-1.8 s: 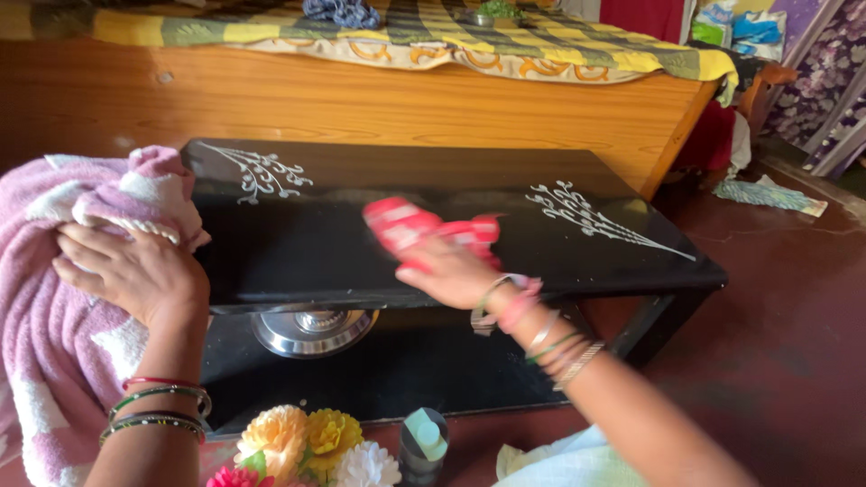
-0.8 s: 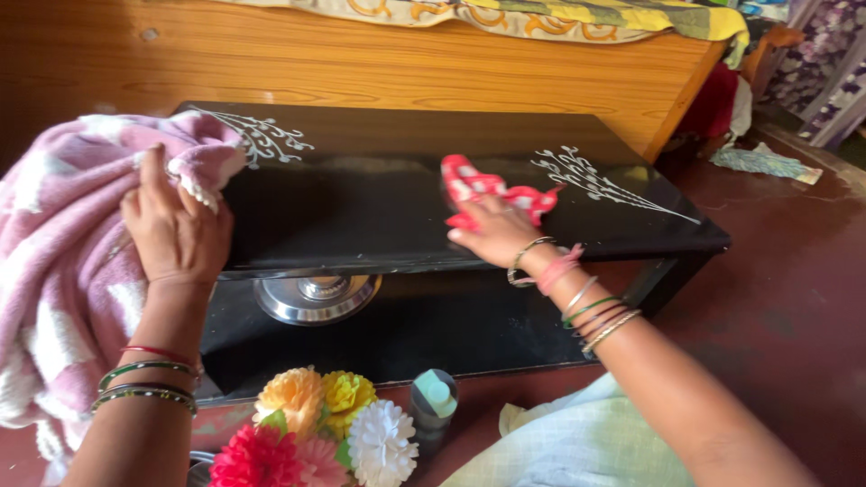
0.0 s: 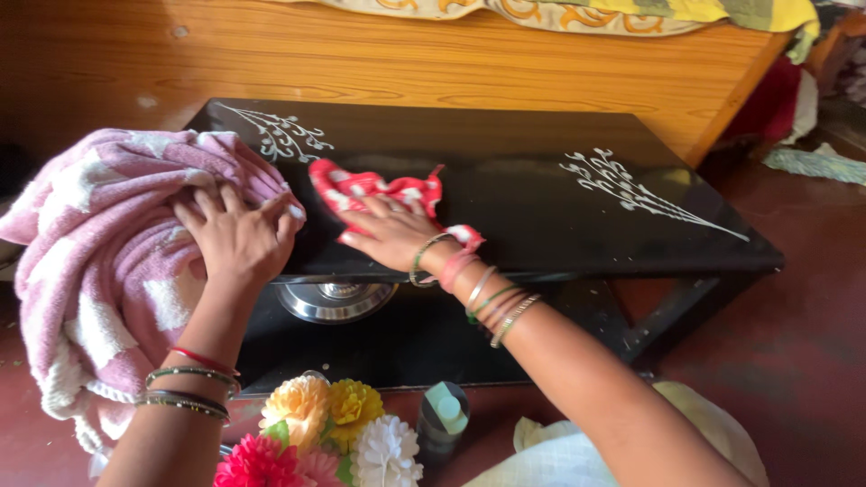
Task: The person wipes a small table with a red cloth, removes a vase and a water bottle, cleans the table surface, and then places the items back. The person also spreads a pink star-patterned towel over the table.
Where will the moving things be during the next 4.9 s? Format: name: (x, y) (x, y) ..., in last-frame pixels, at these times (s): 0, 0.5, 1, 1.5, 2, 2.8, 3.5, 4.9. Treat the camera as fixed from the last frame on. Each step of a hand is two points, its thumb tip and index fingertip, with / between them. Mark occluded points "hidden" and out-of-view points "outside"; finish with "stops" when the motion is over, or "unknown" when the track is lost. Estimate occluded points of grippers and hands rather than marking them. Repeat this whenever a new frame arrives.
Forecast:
red cloth with white spots: (386, 199) (497, 150) (253, 167) (286, 131) (568, 147) (402, 184) (714, 232) (679, 173)
pink star-patterned towel: (129, 250) (120, 254) (109, 240) (105, 243) (109, 256) (93, 241) (109, 245) (112, 239)
left hand: (296, 211)/(285, 189) (228, 213)/(218, 176) (196, 208)/(178, 170) (200, 209)/(193, 178) (199, 201)/(197, 178) (197, 201)/(196, 187) (203, 203)/(200, 195) (197, 211)/(199, 197)
right hand: (352, 239)/(347, 210) (470, 168)/(473, 150) (230, 198)/(214, 180) (260, 149)/(248, 119) (525, 146)/(538, 129) (394, 223)/(391, 205) (645, 223)/(675, 205) (640, 172)/(653, 155)

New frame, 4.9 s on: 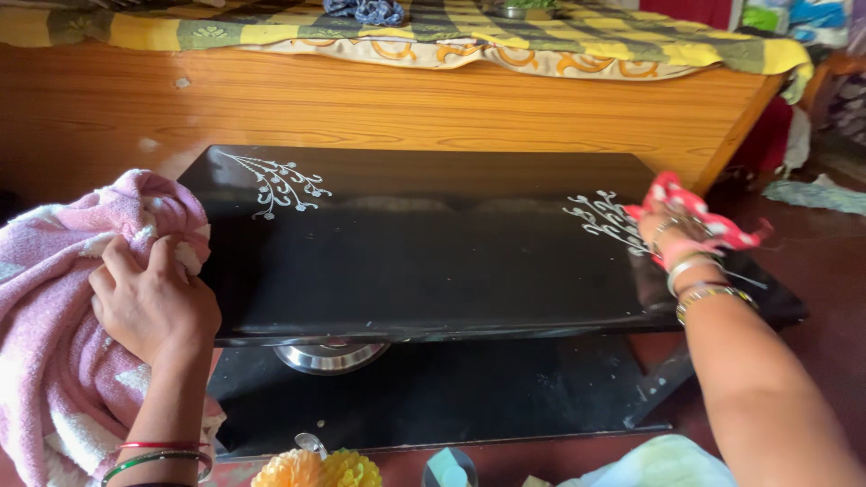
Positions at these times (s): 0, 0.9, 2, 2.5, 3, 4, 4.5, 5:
red cloth with white spots: (687, 214) (451, 278) (399, 238) (293, 279) (426, 210) (536, 210) (384, 258) (502, 200)
pink star-patterned towel: (81, 311) (93, 313) (61, 324) (55, 333) (57, 330) (61, 326) (62, 324) (66, 321)
right hand: (647, 213)/(659, 195) (423, 325)/(417, 287) (356, 268)/(362, 214) (285, 325)/(274, 291) (383, 226)/(393, 196) (496, 216)/(506, 196) (365, 304)/(357, 258) (470, 214)/(472, 201)

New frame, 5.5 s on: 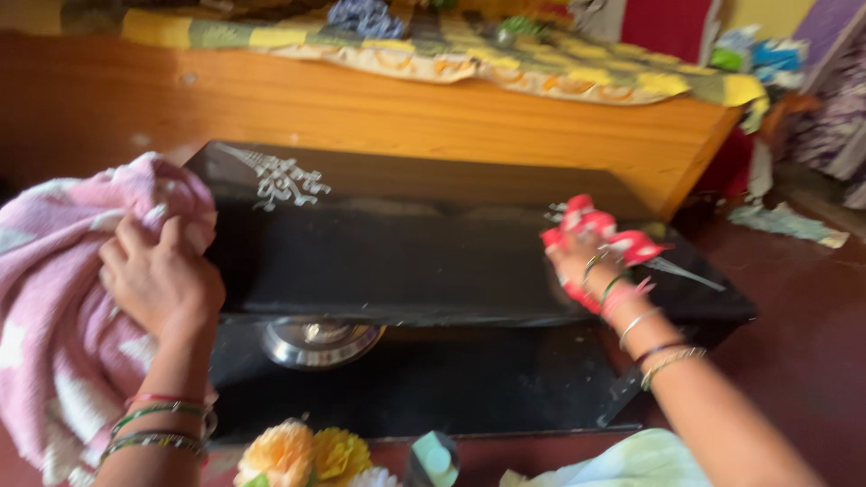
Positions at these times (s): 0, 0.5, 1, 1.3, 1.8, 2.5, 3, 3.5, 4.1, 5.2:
red cloth with white spots: (595, 241) (526, 252) (522, 252) (648, 245) (556, 253) (493, 250) (589, 255) (317, 239) (541, 202) (542, 261)
pink star-patterned towel: (78, 291) (135, 274) (143, 270) (143, 268) (167, 244) (156, 249) (152, 268) (98, 292) (84, 300) (126, 280)
left hand: (187, 249)/(189, 237) (189, 265)/(187, 253) (188, 267)/(184, 257) (185, 271)/(183, 262) (192, 271)/(193, 257) (183, 274)/(186, 263) (186, 269)/(191, 262) (184, 263)/(183, 250) (181, 263)/(179, 243) (177, 262)/(174, 252)
right hand: (552, 250)/(567, 235) (485, 276)/(495, 241) (524, 271)/(508, 250) (603, 245)/(607, 227) (506, 270)/(520, 238) (470, 270)/(465, 243) (534, 255)/(560, 232) (300, 267)/(289, 243) (506, 205)/(516, 182) (542, 289)/(532, 262)

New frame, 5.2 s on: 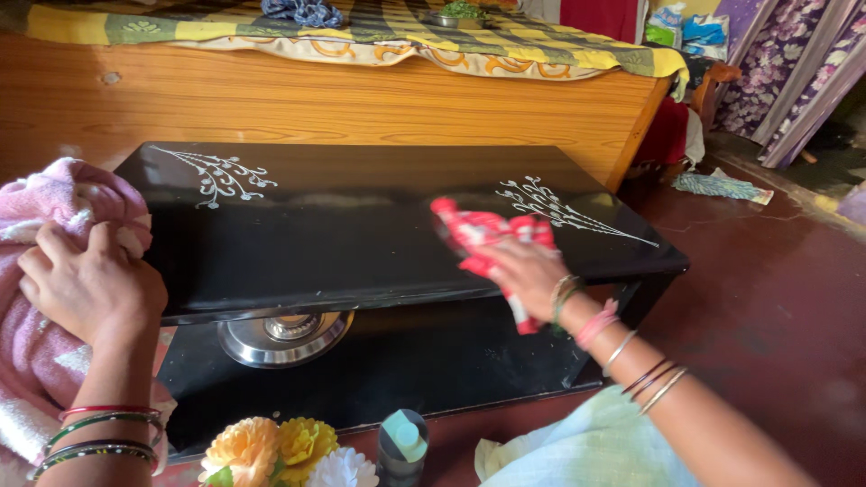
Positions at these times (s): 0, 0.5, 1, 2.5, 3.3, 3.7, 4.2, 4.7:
red cloth with white spots: (497, 243) (635, 252) (461, 352) (477, 401) stops
pink star-patterned towel: (61, 291) (94, 256) (17, 311) outside (469, 129) (392, 151) (327, 239) (326, 249)
left hand: (118, 268)/(114, 259) (130, 268)/(132, 256) (116, 266)/(110, 253) (62, 172)/(31, 124) (318, 15)/outside (306, 351)/(322, 294) outside outside
right hand: (499, 270)/(488, 246) (599, 250)/(616, 240) (479, 375)/(462, 353) (445, 416)/(429, 398) (452, 89)/(419, 74) (486, 56)/(455, 20) (510, 184)/(499, 163) (513, 159)/(492, 140)

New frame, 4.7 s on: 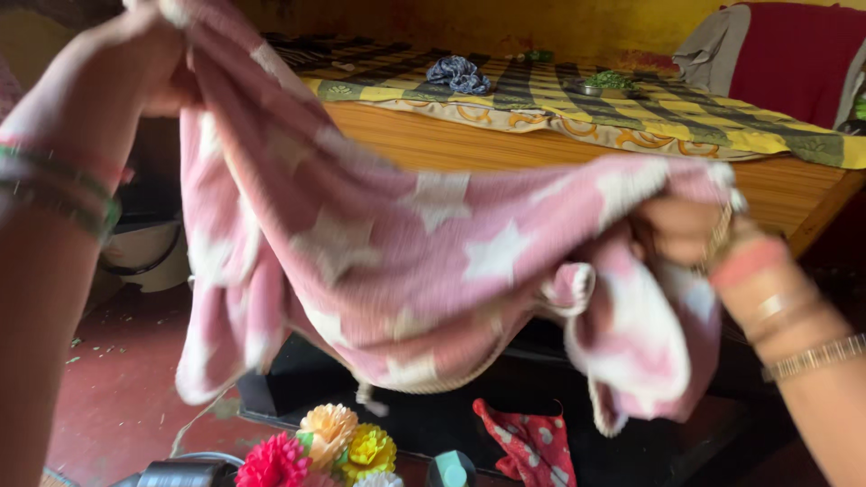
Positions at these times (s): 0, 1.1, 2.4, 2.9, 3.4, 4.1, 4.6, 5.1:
pink star-patterned towel: (426, 257) (434, 252) (490, 271) (486, 273) (488, 285) (490, 280) (461, 280) (448, 279)
left hand: (178, 166)/(160, 140) (238, 248)/(233, 231) (230, 252)/(221, 262) (238, 324)/(225, 271) (304, 285)/(280, 270) (523, 299)/(492, 271) (577, 304)/(549, 269) (571, 302)/(544, 270)
right hand: (609, 212)/(593, 192) (620, 277)/(622, 225) (786, 316)/(815, 326) (819, 337)/(818, 327) (821, 374)/(832, 366) (588, 308)/(597, 283) (724, 261)/(741, 263) (612, 256)/(609, 255)

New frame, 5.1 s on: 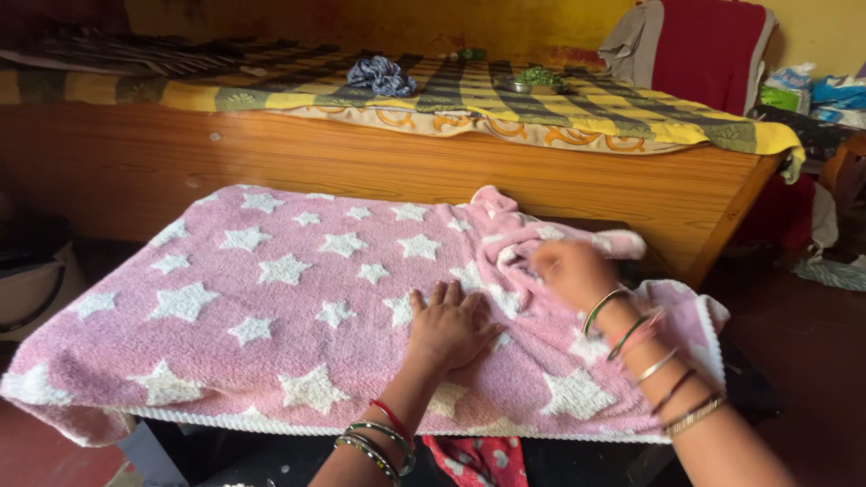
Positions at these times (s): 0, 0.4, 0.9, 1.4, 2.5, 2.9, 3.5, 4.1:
pink star-patterned towel: (372, 311) (372, 312) (360, 311) (381, 307) (404, 314) (384, 312) (405, 330) (403, 326)
left hand: (505, 326)/(476, 290) (505, 329)/(477, 293) (501, 331)/(470, 300) (508, 329)/(480, 293) (500, 331)/(477, 298) (496, 339)/(479, 307) (261, 362)/(274, 338) (33, 349)/(17, 337)
right hand: (546, 268)/(544, 267) (559, 246)/(585, 238) (468, 295)/(457, 290) (633, 208)/(632, 204) (863, 360)/outside (692, 365)/(703, 344) (525, 405)/(538, 359) (408, 407)/(412, 345)

